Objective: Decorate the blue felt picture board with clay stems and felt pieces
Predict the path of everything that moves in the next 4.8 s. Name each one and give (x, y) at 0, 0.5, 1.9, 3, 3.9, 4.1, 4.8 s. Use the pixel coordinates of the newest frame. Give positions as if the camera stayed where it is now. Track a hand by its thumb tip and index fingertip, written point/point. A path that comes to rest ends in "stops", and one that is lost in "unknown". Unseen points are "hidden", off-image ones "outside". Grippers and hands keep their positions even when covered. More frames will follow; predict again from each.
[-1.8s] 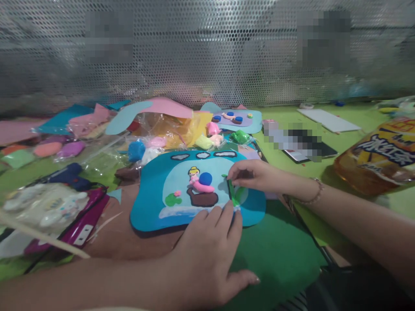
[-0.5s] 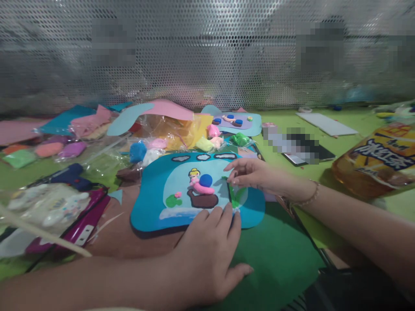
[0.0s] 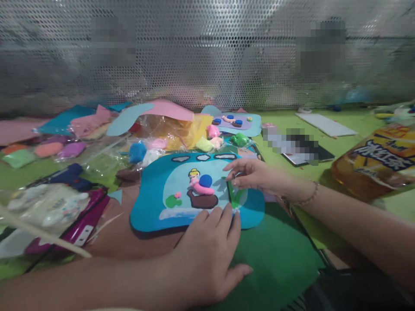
right hand: (233, 185)/(226, 173) (233, 186)/(225, 172) (233, 193)/(231, 193) (235, 192)/(228, 191) (236, 195)/(228, 193) (236, 196)/(228, 193) (234, 186)/(228, 182)

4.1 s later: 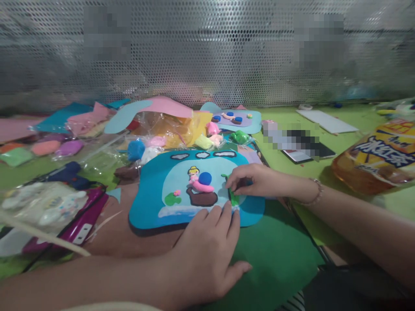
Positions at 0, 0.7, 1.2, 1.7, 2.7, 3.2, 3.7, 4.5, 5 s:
right hand: (236, 193)/(227, 190) (233, 184)/(227, 179) (232, 177)/(226, 162) (233, 177)/(225, 164) (233, 172)/(225, 165) (235, 175)/(239, 172) (233, 169)/(227, 163) (235, 174)/(237, 169) (234, 172)/(231, 167)

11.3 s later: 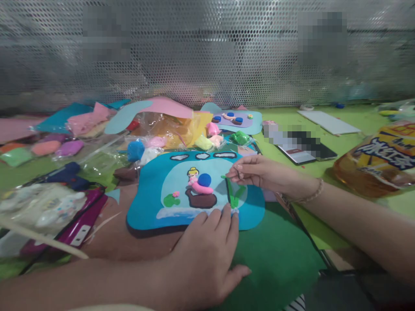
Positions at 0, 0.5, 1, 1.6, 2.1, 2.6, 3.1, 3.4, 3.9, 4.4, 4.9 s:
right hand: (234, 168)/(232, 172) (236, 172)/(240, 173) (239, 175)/(242, 174) (238, 175)/(242, 175) (237, 174)/(239, 173) (236, 173)/(230, 171) (235, 173)/(228, 170) (235, 177)/(233, 172) (232, 183)/(230, 180) (231, 196)/(229, 193) (231, 195)/(229, 193)

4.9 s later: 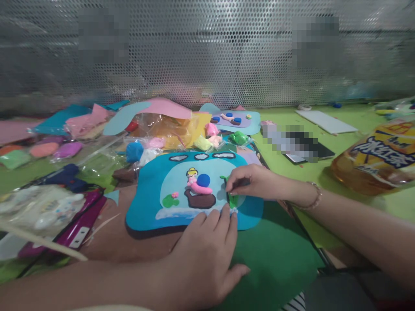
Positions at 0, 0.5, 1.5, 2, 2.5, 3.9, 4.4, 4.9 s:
right hand: (230, 195)/(228, 193) (231, 195)/(228, 194) (232, 193)/(228, 192) (234, 191)/(229, 192) (236, 190)/(229, 191) (237, 185)/(229, 188) (236, 184)/(227, 186) (238, 185)/(229, 185)

